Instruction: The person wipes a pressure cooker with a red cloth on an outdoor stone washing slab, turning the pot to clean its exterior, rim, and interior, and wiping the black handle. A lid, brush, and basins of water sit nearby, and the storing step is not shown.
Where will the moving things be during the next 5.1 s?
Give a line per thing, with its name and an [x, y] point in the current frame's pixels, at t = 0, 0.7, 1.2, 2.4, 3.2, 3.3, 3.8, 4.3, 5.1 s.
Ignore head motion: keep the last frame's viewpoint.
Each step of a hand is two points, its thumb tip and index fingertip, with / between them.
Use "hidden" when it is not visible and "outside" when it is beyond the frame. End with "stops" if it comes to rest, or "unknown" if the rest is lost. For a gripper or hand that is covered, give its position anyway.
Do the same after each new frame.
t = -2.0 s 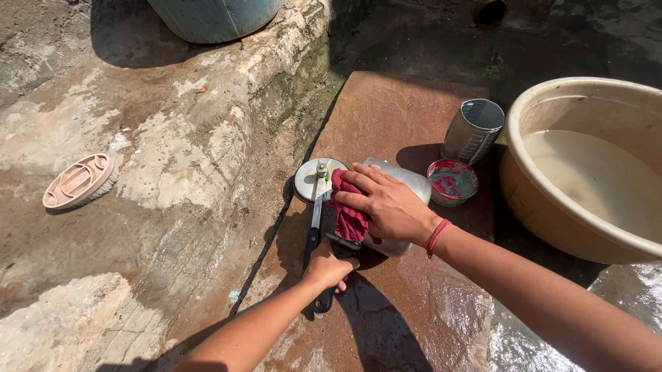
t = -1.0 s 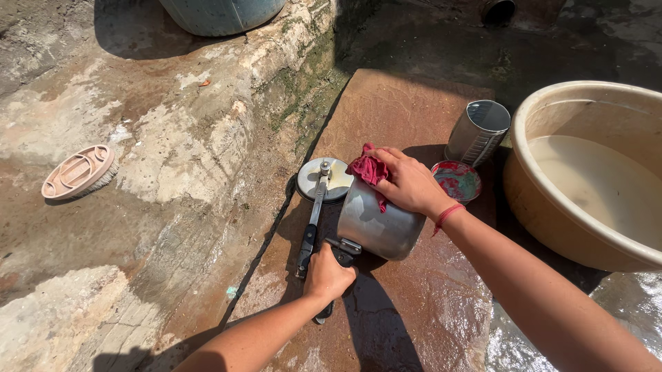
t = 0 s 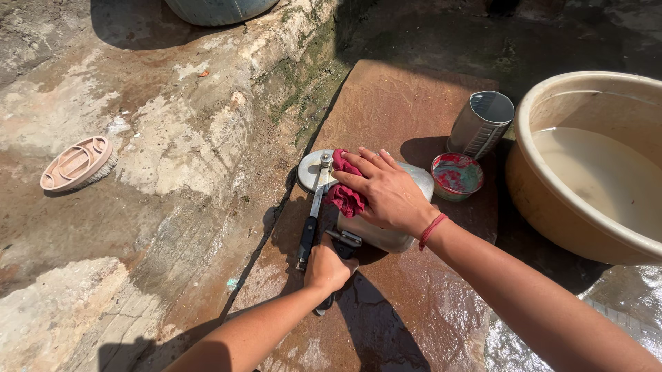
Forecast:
red cloth: [346, 188] [376, 194] [373, 148] [406, 174] [401, 188] [407, 169] [407, 183] stops
left hand: [354, 261]/[335, 246] [354, 260]/[336, 243] [351, 260]/[336, 248] [355, 256]/[317, 208] [352, 258]/[337, 219] [353, 258]/[336, 214] stops
right hand: [352, 205]/[337, 169] [364, 225]/[374, 180] [370, 147]/[383, 152] [418, 178]/[405, 159] [406, 188]/[401, 168] [414, 170]/[411, 158] [412, 191]/[398, 173] stops

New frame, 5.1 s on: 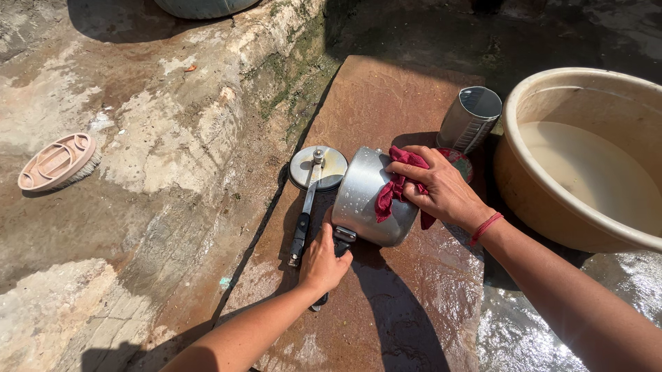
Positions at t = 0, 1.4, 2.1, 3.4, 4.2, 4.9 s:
aluminium pressure cooker with black handle: [372, 200] [384, 184] [362, 203] [370, 193] [380, 198] [375, 204]
red cloth: [401, 180] [381, 211] [350, 188] [343, 194] [407, 158] [338, 169]
left hand: [346, 252]/[327, 205] [364, 255]/[364, 224] [361, 261]/[356, 267] [361, 260]/[359, 262] [359, 268]/[355, 270] [358, 261]/[352, 266]
right hand: [409, 183]/[389, 167] [391, 224]/[369, 176] [359, 197]/[348, 157] [347, 226]/[329, 185] [408, 148]/[412, 153] [335, 164]/[338, 153]

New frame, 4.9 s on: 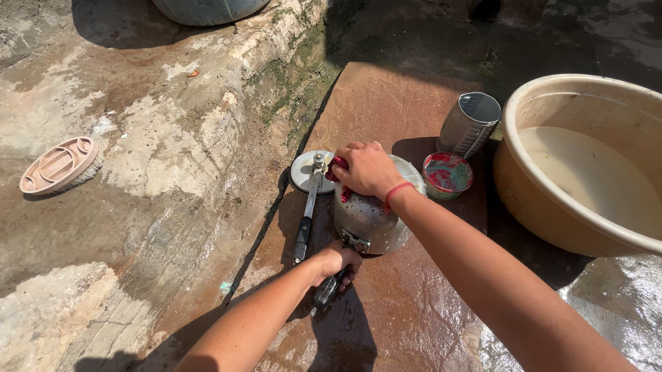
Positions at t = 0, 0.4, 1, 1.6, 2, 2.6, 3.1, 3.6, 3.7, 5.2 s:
red cloth: [339, 174] [425, 185] [338, 192] [412, 179] [385, 180] [420, 196] [386, 179] [410, 165] [405, 181] [341, 182]
right hand: [336, 169]/[339, 158] [423, 176]/[421, 168] [331, 191]/[324, 176] [408, 185]/[411, 166] [331, 190]/[328, 179] [422, 184]/[424, 173] [331, 196]/[324, 174] [405, 164]/[411, 155] [399, 187]/[411, 164] [334, 178]/[335, 170]

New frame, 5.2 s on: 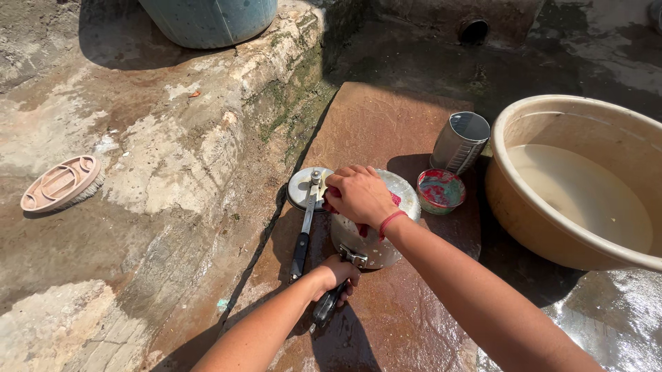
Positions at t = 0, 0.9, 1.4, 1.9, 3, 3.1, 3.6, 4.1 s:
aluminium pressure cooker with black handle: [373, 221] [379, 214] [375, 218] [367, 217] [388, 216] [387, 219] [383, 224] [383, 218]
red cloth: [337, 198] [381, 213] [407, 190] [414, 218] [372, 220] [366, 224] [400, 177] [378, 246]
left hand: [357, 279]/[353, 283] [356, 281]/[352, 283] [356, 282]/[351, 285] [352, 285]/[342, 283] [376, 269]/[379, 277] [380, 271]/[378, 283] [379, 275]/[377, 284] [373, 280]/[375, 293]
right hand: [330, 194]/[332, 186] [333, 229]/[326, 207] [395, 174]/[398, 168] [418, 194]/[417, 187] [375, 260]/[355, 242] [365, 262]/[345, 248] [399, 174]/[398, 165] [352, 278]/[340, 254]

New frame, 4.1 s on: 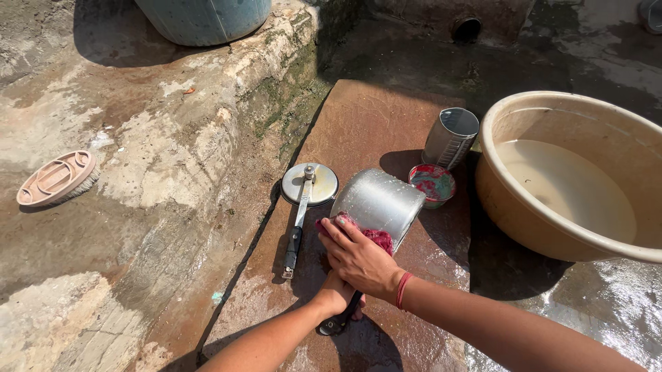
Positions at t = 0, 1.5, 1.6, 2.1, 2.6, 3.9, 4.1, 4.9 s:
aluminium pressure cooker with black handle: [376, 211] [371, 223] [374, 218] [377, 214] [371, 225] [374, 218] [376, 216] [384, 139]
red cloth: [370, 238] [366, 179] [386, 173] [356, 202] [362, 180] [381, 171] [392, 170] [444, 119]
left hand: [366, 271]/[369, 285] [370, 264]/[368, 279] [369, 265]/[368, 279] [367, 267]/[366, 279] [369, 268]/[367, 280] [388, 279]/[348, 261] [393, 268]/[352, 253] [383, 198]/[378, 181]
right hand: [345, 269]/[333, 245] [370, 184]/[365, 165] [383, 170]/[379, 162] [357, 241]/[341, 216] [368, 181]/[360, 166] [383, 166]/[382, 157] [393, 168]/[392, 166] [453, 98]/[441, 99]

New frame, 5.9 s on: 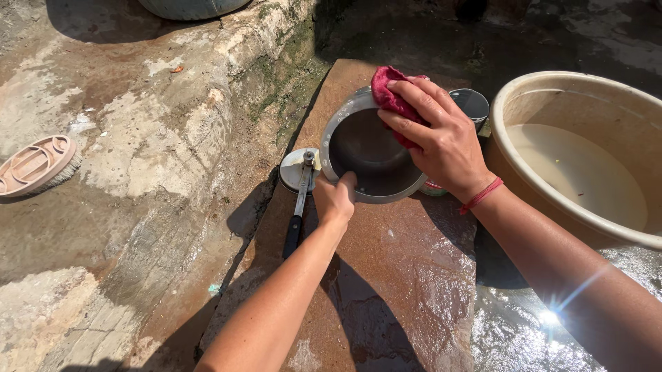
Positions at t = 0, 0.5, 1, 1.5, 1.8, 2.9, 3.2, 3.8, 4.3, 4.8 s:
aluminium pressure cooker with black handle: [374, 147] [376, 146] [357, 156] [368, 173] [372, 183] [379, 189] [382, 189] [376, 185] [375, 183] [385, 184]
red cloth: [393, 97] [417, 110] [387, 183] [419, 164] [444, 175] [382, 199] [380, 195] [376, 186] [365, 209] [359, 205]
left hand: [351, 175]/[349, 170] [359, 175]/[363, 193] [347, 177]/[327, 183] [348, 192]/[336, 202] [356, 208]/[314, 172] [368, 217]/[328, 168] [372, 225]/[332, 169] [366, 210]/[325, 161] [361, 205]/[320, 161] [372, 186]/[331, 149]
right hand: [399, 136]/[376, 116] [410, 121]/[433, 65] [389, 193]/[400, 155] [419, 155]/[425, 132] [443, 159]/[434, 153] [384, 210]/[379, 203] [372, 228]/[369, 214] [388, 199]/[382, 190] [373, 213]/[359, 208] [375, 234]/[360, 209]

